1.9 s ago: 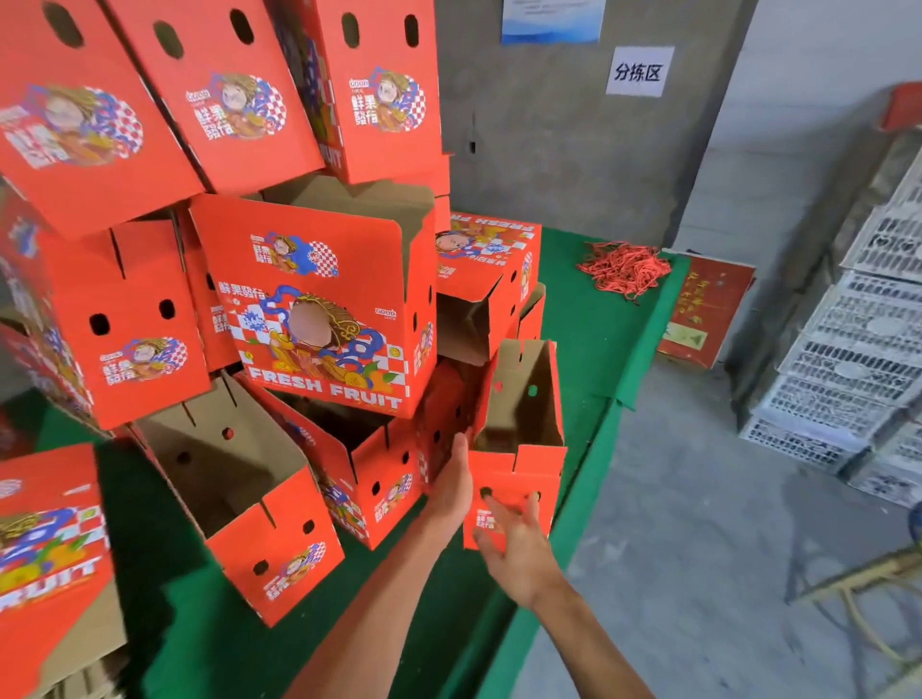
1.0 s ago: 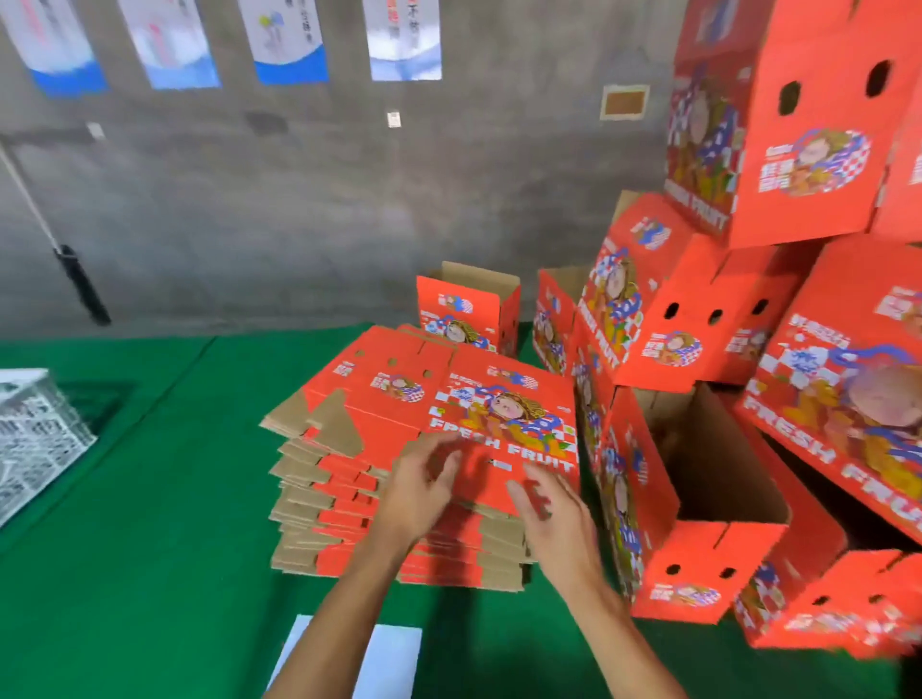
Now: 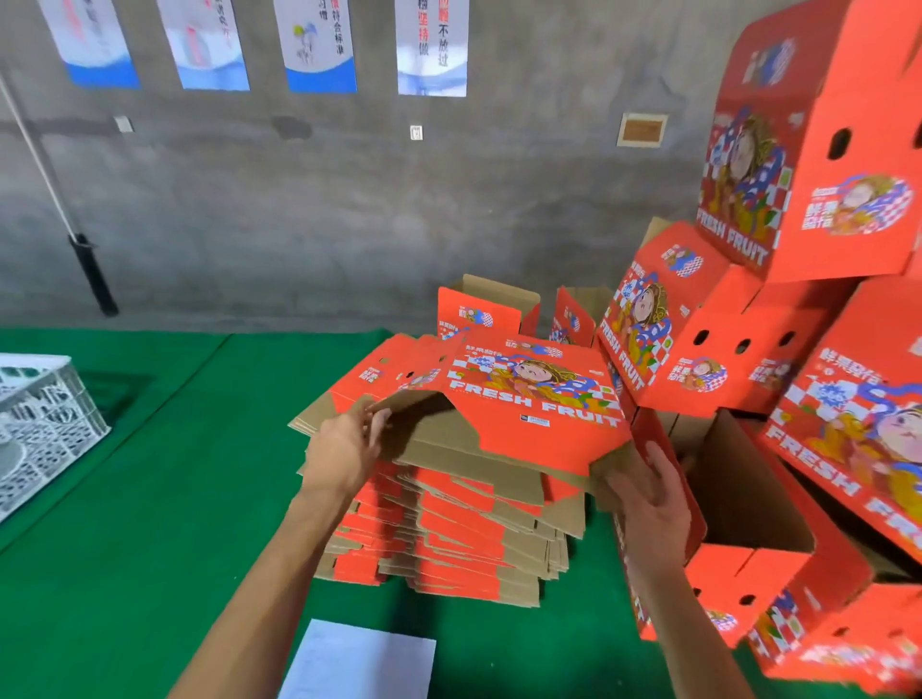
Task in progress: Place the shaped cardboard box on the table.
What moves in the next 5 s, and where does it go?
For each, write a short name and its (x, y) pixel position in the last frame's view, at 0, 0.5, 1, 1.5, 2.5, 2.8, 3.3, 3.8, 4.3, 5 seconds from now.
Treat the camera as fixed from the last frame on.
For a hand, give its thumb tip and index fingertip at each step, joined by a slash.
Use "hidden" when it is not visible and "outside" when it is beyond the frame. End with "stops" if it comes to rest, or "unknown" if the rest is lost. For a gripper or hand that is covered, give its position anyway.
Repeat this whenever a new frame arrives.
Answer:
red cardboard fruit box: (501, 404) (479, 388) (438, 571) (435, 619) (425, 642) (425, 638) (416, 628) (391, 618) (290, 532) (490, 320)
left hand: (383, 411)/(376, 417) (286, 328)/(275, 321) (224, 452)/(284, 485) (335, 568)/(309, 514) (362, 553)/(359, 484) (370, 553)/(388, 539) (412, 537)/(385, 497) (372, 531)/(350, 488) (254, 411)/(237, 392) (334, 267)/(393, 286)
right hand: (610, 480)/(639, 450) (655, 404)/(648, 358) (575, 487)/(561, 489) (550, 521)/(512, 542) (487, 574)/(476, 522) (454, 573)/(456, 539) (518, 505)/(509, 506) (505, 629)/(499, 614) (433, 549)/(415, 547) (475, 468)/(476, 410)

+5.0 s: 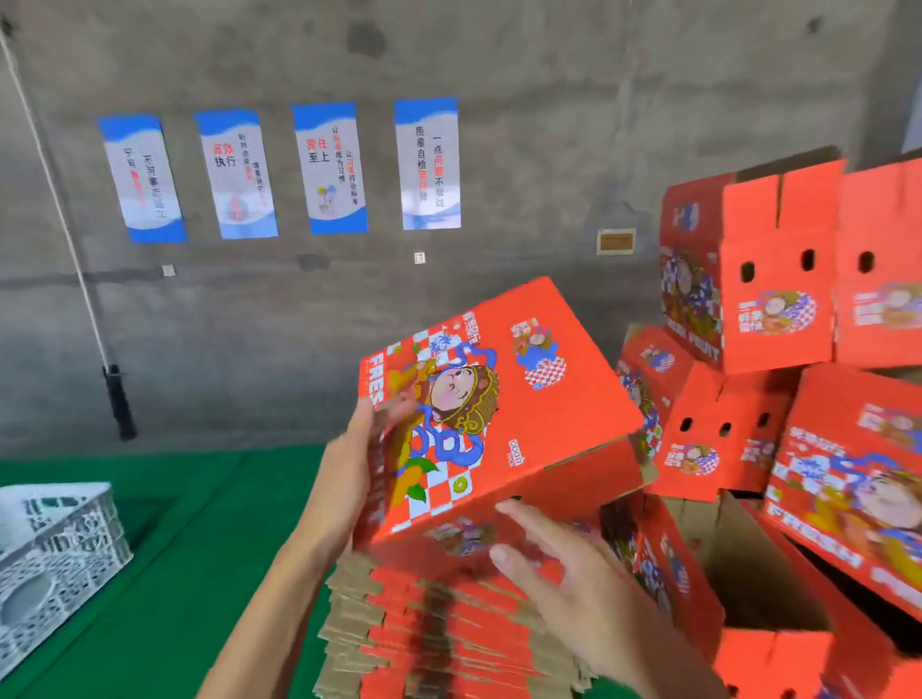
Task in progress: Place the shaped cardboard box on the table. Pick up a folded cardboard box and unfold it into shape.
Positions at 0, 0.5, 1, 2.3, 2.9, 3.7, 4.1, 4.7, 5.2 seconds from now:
red cardboard fruit box: (497, 425) outside outside outside hidden hidden hidden hidden hidden
red cardboard fruit box: (486, 521) (486, 521) (486, 521) (486, 521) (486, 521) (486, 521) (477, 497) (496, 510) (510, 554)
left hand: (380, 396)/(420, 405) (820, 469)/(783, 451) outside outside (831, 571)/(833, 551) (433, 566)/(417, 524) (427, 550)/(416, 520) (396, 454)/(387, 470) (317, 457)/(338, 434)
right hand: (495, 549)/(492, 500) (872, 631)/(892, 576) outside outside outside (510, 601)/(525, 560) (530, 571)/(535, 562) (558, 451)/(550, 458) (555, 402)/(554, 429)

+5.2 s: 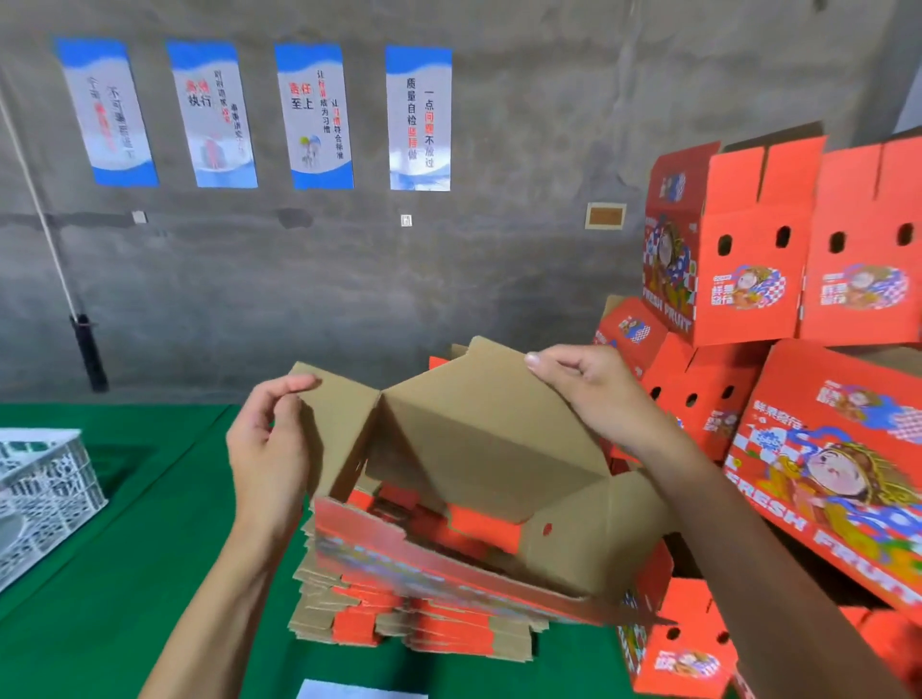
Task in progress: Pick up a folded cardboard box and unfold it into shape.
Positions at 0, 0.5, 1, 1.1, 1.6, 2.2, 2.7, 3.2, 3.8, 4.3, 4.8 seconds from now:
red cardboard fruit box: (475, 490) (413, 556) (401, 649) (391, 651) (390, 677) (385, 688) (387, 692) (377, 684) (328, 683) (188, 611) (404, 388)
left hand: (293, 401)/(315, 379) (228, 543)/(249, 462) (321, 619)/(273, 564) (313, 631)/(262, 570) (324, 630)/(345, 589) (307, 624)/(314, 591) (366, 616)/(327, 557) (348, 595)/(300, 561) (271, 609)/(222, 596) (83, 524)/(14, 527) (355, 457)/(327, 416)
right hand: (531, 359)/(528, 384) (442, 390)/(440, 412) (459, 545)/(461, 506) (491, 564)/(496, 519) (452, 550)/(441, 538) (438, 592)/(438, 619) (415, 616)/(431, 583) (467, 652)/(472, 674) (466, 649)/(444, 637) (357, 604)/(328, 564) (455, 497)/(437, 479)

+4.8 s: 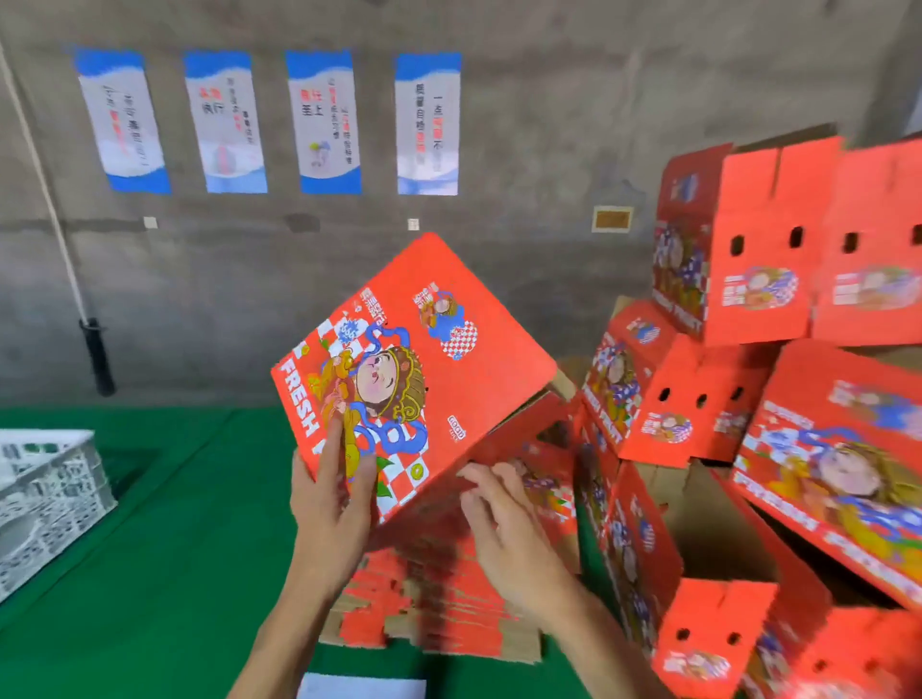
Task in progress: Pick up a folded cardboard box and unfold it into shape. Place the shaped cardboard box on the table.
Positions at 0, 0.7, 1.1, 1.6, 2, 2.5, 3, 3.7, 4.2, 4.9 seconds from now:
red cardboard fruit box: (418, 386) outside outside outside (857, 286) stops
red cardboard fruit box: (540, 490) (540, 490) (540, 490) (540, 490) (540, 490) (540, 490) (462, 448) (503, 419) (482, 441) (455, 484)
left hand: (369, 455)/(341, 415) outside outside outside (829, 368)/(821, 333) (497, 506)/(486, 465) (432, 525)/(420, 481) (401, 390)/(374, 394) (341, 376)/(338, 369) (337, 343)/(359, 360)
right hand: (468, 495)/(451, 477) outside outside outside (870, 400)/(885, 368) (537, 515)/(543, 483) (518, 527)/(518, 514) (563, 376)/(567, 404) (570, 420)/(623, 421) (543, 389)/(538, 387)

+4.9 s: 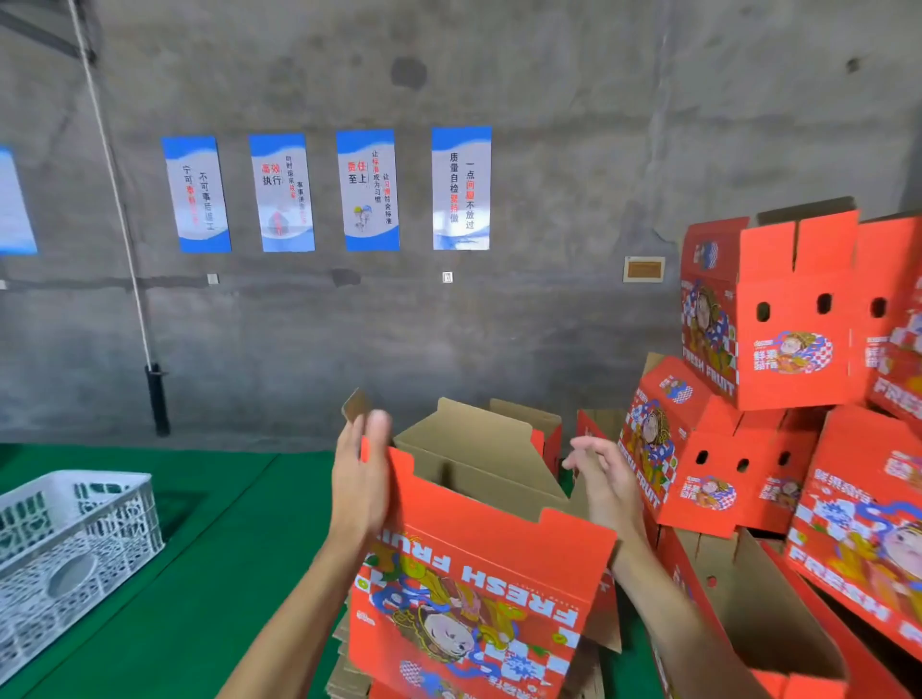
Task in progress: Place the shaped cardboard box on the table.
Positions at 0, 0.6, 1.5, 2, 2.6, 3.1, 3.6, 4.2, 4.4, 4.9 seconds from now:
red cardboard fruit box: (475, 562) (469, 555) (452, 546) (456, 558) (445, 553) (449, 524) (504, 400) (775, 32) outside outside
left hand: (375, 409)/(394, 422) (412, 458)/(378, 423) (411, 447)/(409, 447) (446, 473)/(440, 452) (428, 456)/(418, 437) (415, 429)/(404, 417) (435, 350)/(414, 314) (702, 202)/(656, 152) (833, 90)/(759, 60) outside
right hand: (570, 454)/(566, 452) (567, 456)/(570, 460) (499, 469)/(483, 474) (515, 452)/(516, 469) (541, 589)/(542, 589) (545, 570)/(544, 537) (589, 451)/(595, 402) (757, 207)/(775, 178) (849, 131)/(875, 82) outside

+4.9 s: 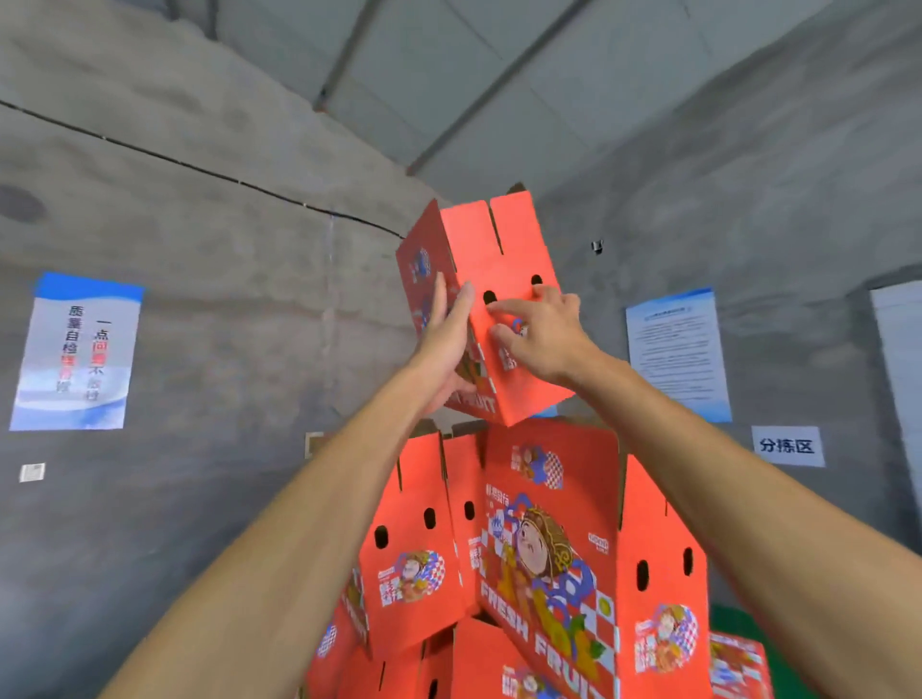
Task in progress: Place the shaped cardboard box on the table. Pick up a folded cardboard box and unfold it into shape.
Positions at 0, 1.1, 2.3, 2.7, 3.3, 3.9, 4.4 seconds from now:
red cardboard fruit box: (487, 306) (521, 332) stops
left hand: (471, 281)/(437, 271) (412, 404)/(406, 355) outside outside outside outside outside
right hand: (494, 326)/(485, 306) (431, 425)/(423, 402) outside outside outside outside outside

